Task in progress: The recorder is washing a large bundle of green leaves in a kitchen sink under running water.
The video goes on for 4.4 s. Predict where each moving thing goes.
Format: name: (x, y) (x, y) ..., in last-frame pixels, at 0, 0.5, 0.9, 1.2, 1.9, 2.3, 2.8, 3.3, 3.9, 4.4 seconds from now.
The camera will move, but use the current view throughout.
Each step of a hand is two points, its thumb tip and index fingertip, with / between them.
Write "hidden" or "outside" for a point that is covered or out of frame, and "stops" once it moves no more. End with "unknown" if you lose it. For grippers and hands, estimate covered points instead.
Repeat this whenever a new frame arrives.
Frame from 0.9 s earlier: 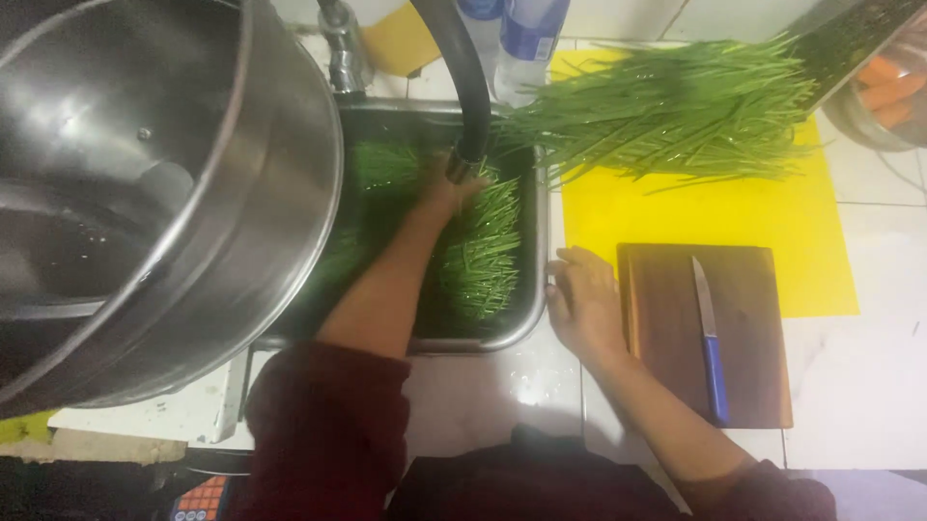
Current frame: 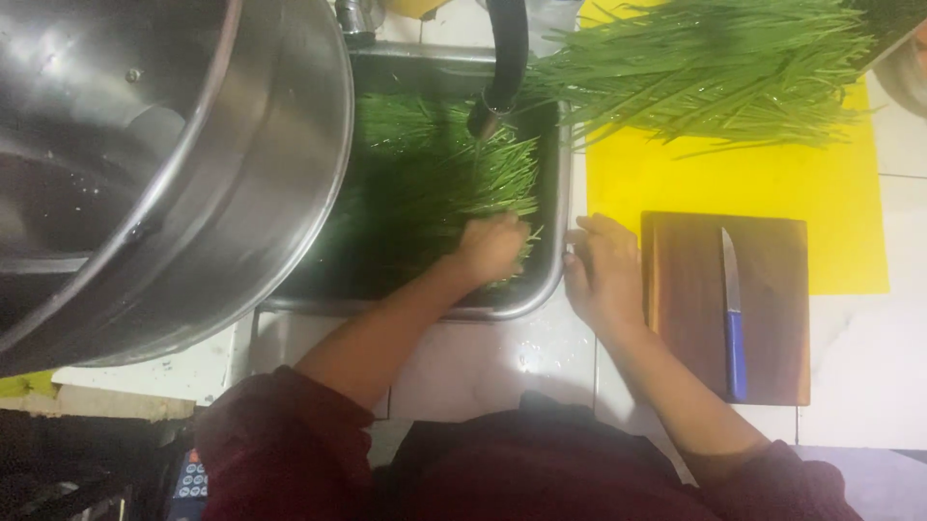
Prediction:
left hand: (516, 268)/(515, 238) (506, 239)/(502, 239) (501, 243)/(498, 238) (487, 257)/(491, 250) (466, 210)/(469, 207) (483, 249)/(495, 240) (503, 252)/(504, 243) (455, 256)/(470, 250) (479, 262)/(480, 236) (511, 244)/(502, 236)
right hand: (571, 258)/(572, 236) (567, 256)/(568, 234) (526, 252)/(532, 215) (507, 253)/(509, 241) (341, 468)/(317, 455) (459, 407)/(445, 392) (555, 293)/(554, 276) (471, 303)/(469, 304) (414, 439)/(403, 423) (547, 361)/(537, 355)

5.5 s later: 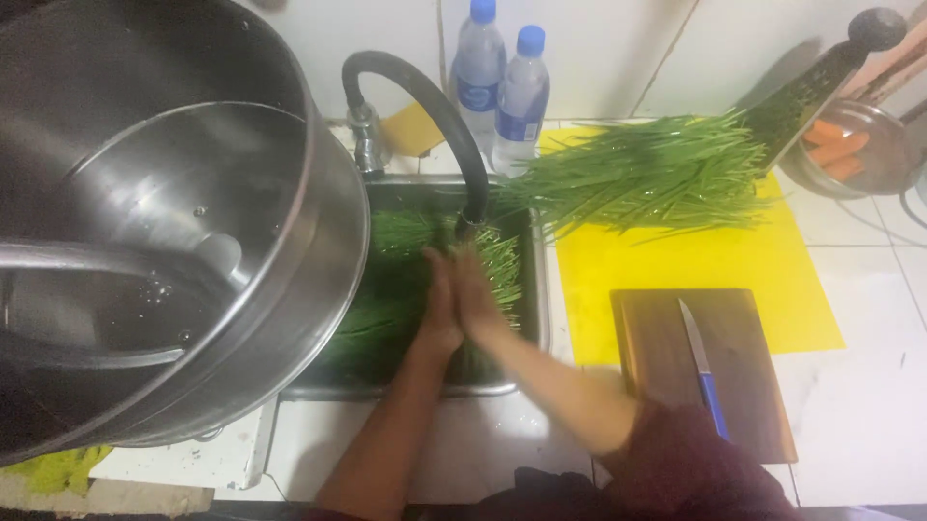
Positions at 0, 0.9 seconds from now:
right hand: (462, 258)/(459, 236) (482, 259)/(462, 261)

